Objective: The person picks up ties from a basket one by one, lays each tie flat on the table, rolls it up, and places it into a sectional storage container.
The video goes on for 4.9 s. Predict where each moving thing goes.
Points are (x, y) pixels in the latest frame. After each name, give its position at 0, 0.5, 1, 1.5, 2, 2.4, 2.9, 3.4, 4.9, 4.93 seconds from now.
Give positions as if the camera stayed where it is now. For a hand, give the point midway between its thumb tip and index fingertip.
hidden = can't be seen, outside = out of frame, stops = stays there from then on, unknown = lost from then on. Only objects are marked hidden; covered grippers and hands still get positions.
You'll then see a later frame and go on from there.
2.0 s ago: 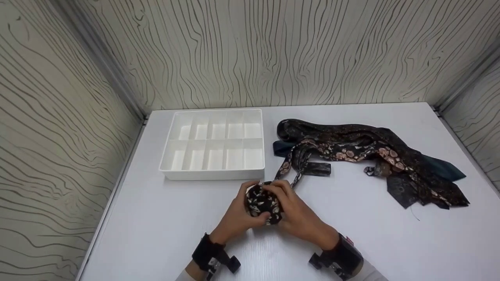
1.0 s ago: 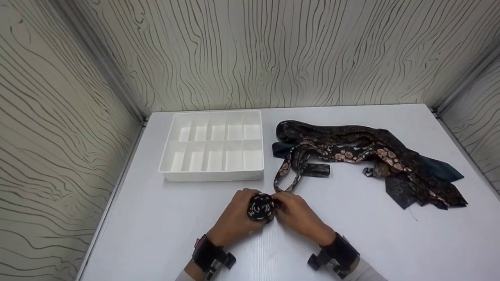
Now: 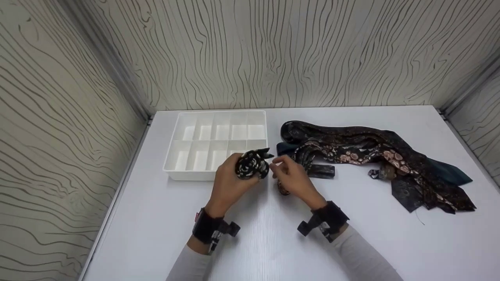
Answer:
black tie with cream floral pattern: (252, 165) (257, 143) (256, 145) (257, 145) (258, 147) (259, 147) (260, 153) (260, 159) stops
black tie with pink roses: (355, 156) (355, 156) (355, 156) (355, 156) (355, 156) (355, 156) (355, 156) (355, 156) (349, 174) (351, 174)
left hand: (261, 174) (264, 153) (262, 157) (263, 155) (264, 157) (264, 158) (262, 156) (262, 156) (268, 180) (265, 178)
right hand: (278, 172) (273, 169) (272, 169) (272, 169) (272, 169) (271, 169) (271, 169) (275, 169) (316, 181) (318, 181)

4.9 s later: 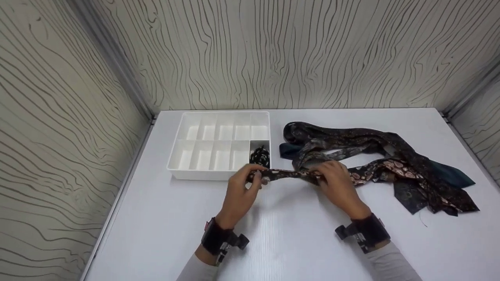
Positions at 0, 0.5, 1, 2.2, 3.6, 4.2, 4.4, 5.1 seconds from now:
black tie with pink roses: (353, 176) (319, 177) (303, 181) (284, 204) (291, 205) (294, 205) (297, 205) (299, 205)
left hand: (268, 178) (220, 161) (190, 163) (170, 200) (191, 202) (201, 200) (211, 201) (222, 200)
right hand: (321, 182) (357, 186) (383, 193) (394, 202) (316, 214) stops

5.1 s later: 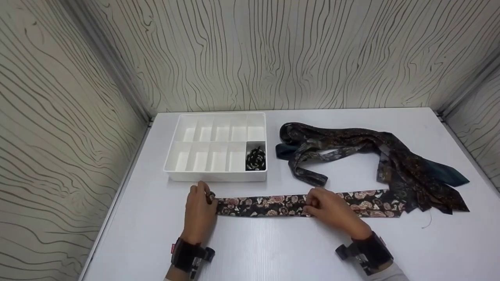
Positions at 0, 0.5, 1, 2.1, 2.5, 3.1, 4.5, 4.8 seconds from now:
black tie with pink roses: (295, 205) (297, 205) (276, 206) (306, 206) stops
left hand: (219, 202) (227, 202) (238, 203) (246, 215) (243, 218) (244, 220) (248, 212) (251, 217)
right hand: (312, 214) (312, 214) (288, 211) (248, 215) (249, 218) (262, 217) (252, 216) (256, 218)

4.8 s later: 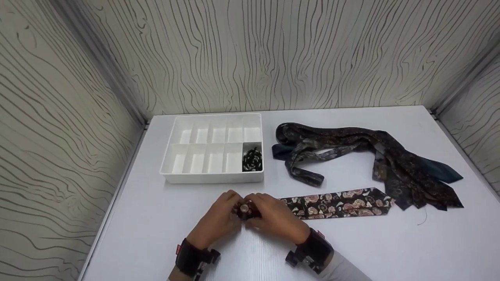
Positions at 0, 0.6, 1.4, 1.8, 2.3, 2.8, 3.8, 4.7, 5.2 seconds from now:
black tie with pink roses: (302, 207) (304, 206) (306, 205) (305, 206) (305, 206) (305, 206) (268, 212) stops
left hand: (248, 218) (259, 219) (264, 221) (265, 221) (268, 222) (267, 221) (272, 222) stops
right hand: (253, 219) (262, 221) (265, 221) (265, 220) (267, 221) (268, 222) (272, 221) stops

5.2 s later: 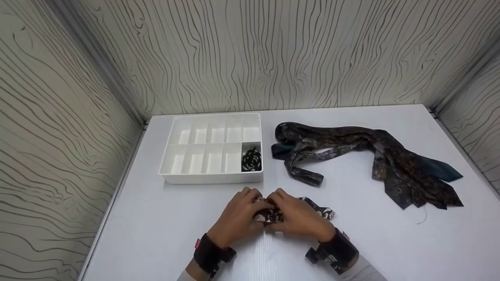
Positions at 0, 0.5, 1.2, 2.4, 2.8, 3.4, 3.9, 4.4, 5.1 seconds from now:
black tie with pink roses: (269, 214) (270, 215) (271, 216) (272, 214) (273, 214) (277, 215) (277, 215) (278, 213) (276, 203)
left hand: (275, 220) (277, 222) (279, 222) (278, 220) (281, 222) (282, 220) (282, 220) (281, 218) (281, 207)
right hand: (274, 223) (277, 222) (279, 224) (279, 222) (282, 223) (283, 222) (283, 221) (284, 219) (284, 212)

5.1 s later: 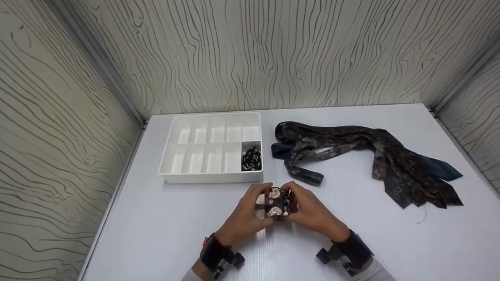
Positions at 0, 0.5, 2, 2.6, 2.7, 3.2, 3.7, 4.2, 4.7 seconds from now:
black tie with pink roses: (277, 202) (281, 196) (269, 193) (258, 184) (252, 179) (228, 153) (231, 147) (230, 147) (234, 148)
left hand: (281, 207) (275, 198) (274, 198) (266, 190) (261, 186) (238, 160) (237, 155) (238, 156) (242, 156)
right hand: (284, 211) (288, 204) (280, 200) (278, 186) (279, 180) (269, 169) stops

